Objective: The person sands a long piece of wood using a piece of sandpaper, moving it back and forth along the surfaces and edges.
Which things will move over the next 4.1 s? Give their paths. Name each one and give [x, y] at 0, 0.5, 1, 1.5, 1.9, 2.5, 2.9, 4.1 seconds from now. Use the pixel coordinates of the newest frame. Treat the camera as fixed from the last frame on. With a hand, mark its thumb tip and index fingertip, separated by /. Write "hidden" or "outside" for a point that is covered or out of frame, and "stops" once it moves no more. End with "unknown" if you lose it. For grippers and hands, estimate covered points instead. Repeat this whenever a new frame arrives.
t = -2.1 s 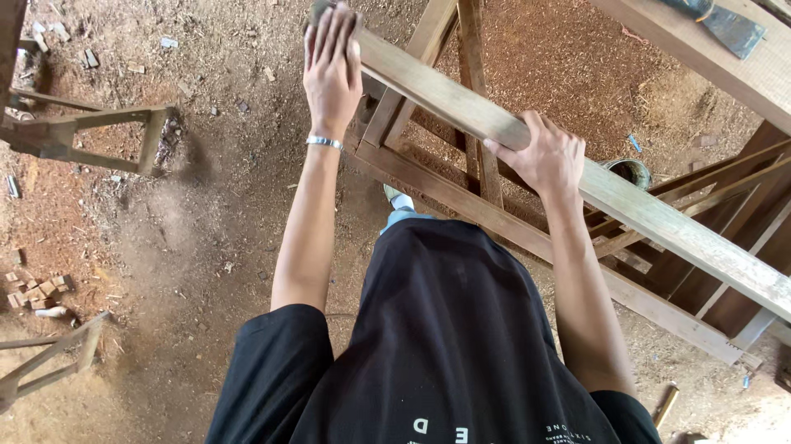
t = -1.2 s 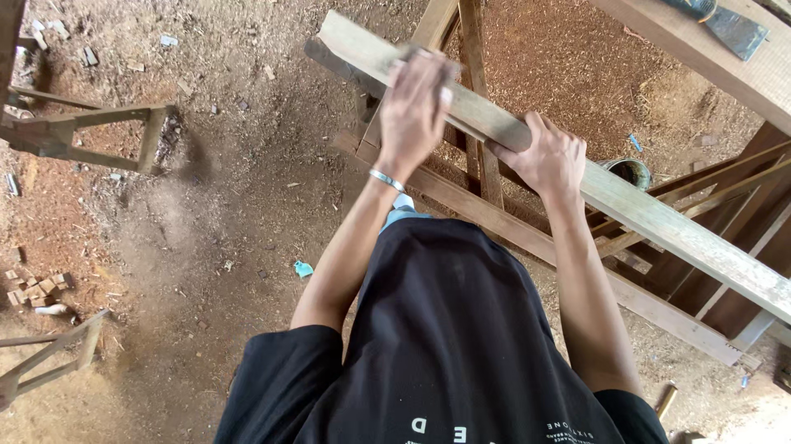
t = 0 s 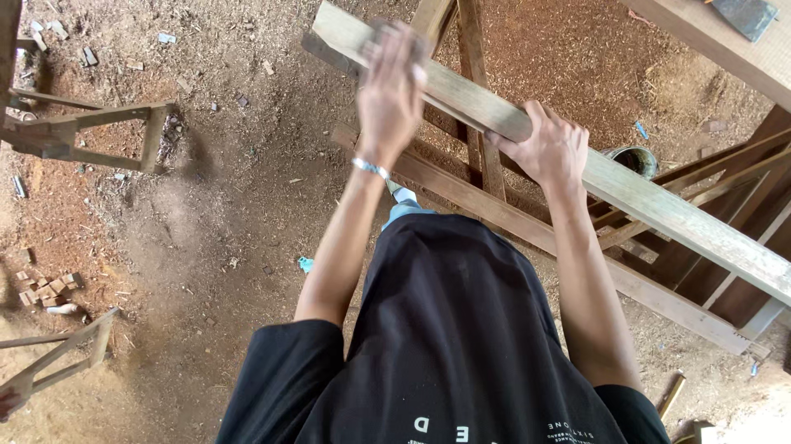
dark brown folded sandpaper: [399, 46] [337, 23] [347, 41] [381, 65] [394, 56] [385, 68] [346, 19] [386, 43]
left hand: [417, 71]/[409, 36] [370, 36]/[355, 4] [376, 62]/[378, 37] [388, 84]/[388, 52] [407, 83]/[404, 49] [398, 94]/[398, 59] [374, 45]/[364, 12] [404, 70]/[399, 34]

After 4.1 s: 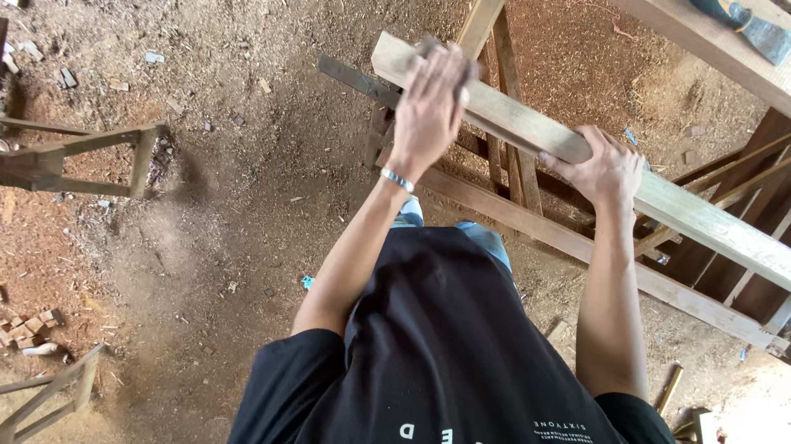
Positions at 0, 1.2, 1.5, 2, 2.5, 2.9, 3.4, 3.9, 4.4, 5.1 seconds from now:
dark brown folded sandpaper: [445, 63] [505, 121] [423, 68] [420, 69] [451, 88] [502, 102] [478, 146] [466, 163] [483, 175] [474, 178]
left hand: [462, 90]/[460, 54] [508, 145]/[514, 114] [452, 94]/[449, 61] [444, 88]/[448, 63] [457, 107]/[464, 80] [509, 128]/[517, 97] [463, 137]/[455, 101] [454, 141]/[441, 93] [474, 159]/[457, 100] [468, 167]/[469, 109]
right hand: [543, 158]/[579, 134] [552, 171]/[589, 150] [551, 171]/[590, 152] [558, 170]/[595, 150] [556, 171]/[594, 150] [559, 168]/[596, 149] [559, 168]/[599, 148] [577, 158]/[595, 142] [480, 121]/[479, 110] [475, 127]/[478, 123]

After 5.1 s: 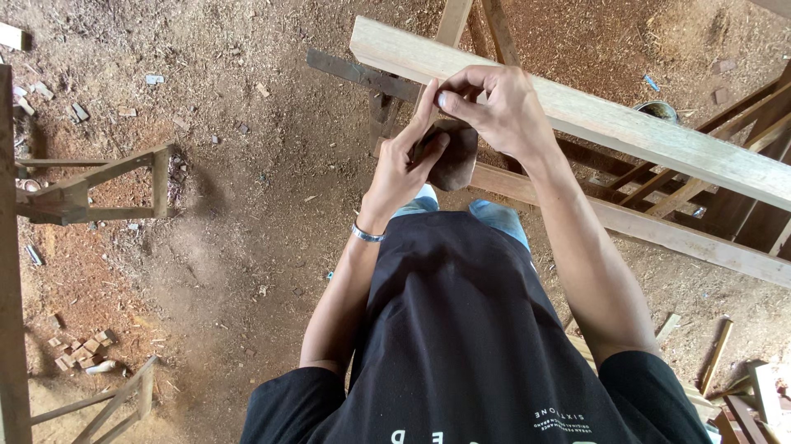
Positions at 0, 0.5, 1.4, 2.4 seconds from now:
dark brown folded sandpaper: [450, 153] [407, 102] [464, 61] [469, 78]
left hand: [443, 142]/[431, 81] [414, 111]/[396, 81] [380, 52]/[362, 32] [352, 50]/[354, 47]
right hand: [439, 99]/[447, 94] [492, 84]/[485, 101] [425, 85]/[441, 42] [434, 111]/[450, 69]

